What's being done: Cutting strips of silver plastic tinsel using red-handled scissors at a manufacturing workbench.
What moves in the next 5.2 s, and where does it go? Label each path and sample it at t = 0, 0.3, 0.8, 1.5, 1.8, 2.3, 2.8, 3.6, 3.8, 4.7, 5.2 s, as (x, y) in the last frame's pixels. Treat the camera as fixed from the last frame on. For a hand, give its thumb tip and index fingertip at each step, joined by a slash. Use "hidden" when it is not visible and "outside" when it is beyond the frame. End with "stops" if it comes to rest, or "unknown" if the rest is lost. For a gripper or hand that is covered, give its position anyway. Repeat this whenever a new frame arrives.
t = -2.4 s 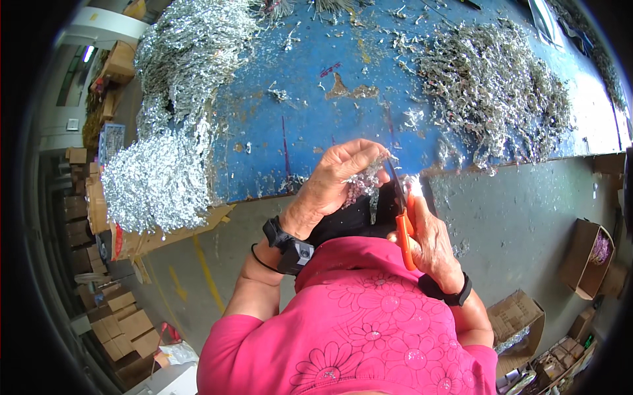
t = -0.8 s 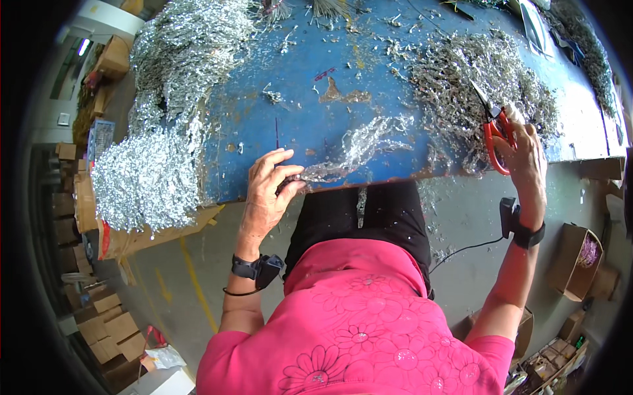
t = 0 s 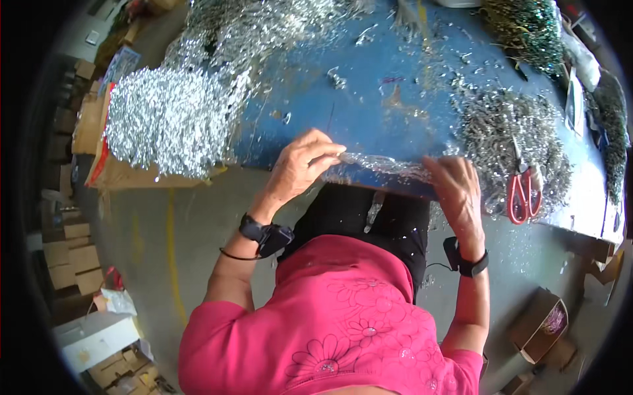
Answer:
red-handled scissors: (522, 184) (522, 184) (522, 184) (522, 184) (522, 184) (522, 184) (514, 182) (503, 256) (432, 256) (409, 248) (407, 247)
silver tinsel bundle: (388, 166) (380, 177) (366, 176) (376, 177) (377, 179) (373, 181) (372, 171) (355, 175) (365, 172) stops
left hand: (335, 161)/(341, 145) (327, 166)/(332, 160) (314, 169)/(321, 158) (304, 167)/(312, 155) (314, 166)/(320, 156) (314, 169)/(317, 163) (310, 163)/(312, 154) (410, 184)/(420, 172) (410, 191)/(426, 172) (404, 195)/(410, 190) (403, 196)/(410, 191)
right hand: (437, 187)/(431, 158) (423, 201)/(430, 171) (422, 189)/(420, 173) (426, 199)/(435, 187) (433, 200)/(439, 193) (510, 202)/(515, 195) (518, 202)/(528, 184) (505, 261)/(486, 227) (410, 272)/(415, 242) (390, 253)/(403, 237) (393, 247)/(403, 236)

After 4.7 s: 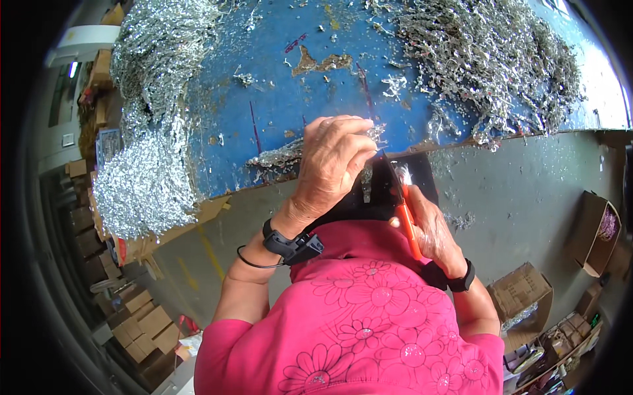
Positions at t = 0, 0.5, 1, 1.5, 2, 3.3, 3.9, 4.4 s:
red-handled scissors: (404, 209) (403, 207) (410, 199) (534, 89) (521, 87) stops
left hand: (368, 153)/(370, 146) (369, 154)/(370, 147) (372, 150)/(371, 144) (383, 164)/(385, 136) (277, 160)/(273, 153) (131, 182)/(131, 179) (131, 64)/(126, 48) (150, 63)/(137, 55)
right hand: (382, 222)/(400, 194) (386, 212)/(399, 193) (390, 207)/(405, 205) (532, 94)/(542, 63) (371, 149)/(355, 119) (364, 131)/(363, 116) stops

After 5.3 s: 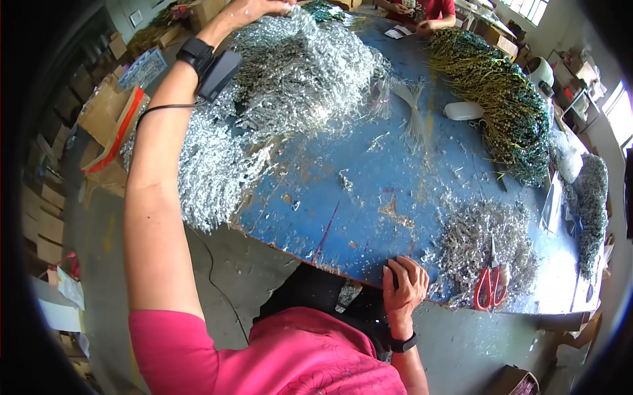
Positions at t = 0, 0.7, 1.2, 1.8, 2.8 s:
silver tinsel bundle: (305, 28) (303, 6) (419, 118) (398, 216) (395, 214)
right hand: (386, 269)/(393, 261) (386, 270)/(393, 262) (392, 270)/(405, 258) (396, 252)/(391, 252) (396, 280)/(396, 275)

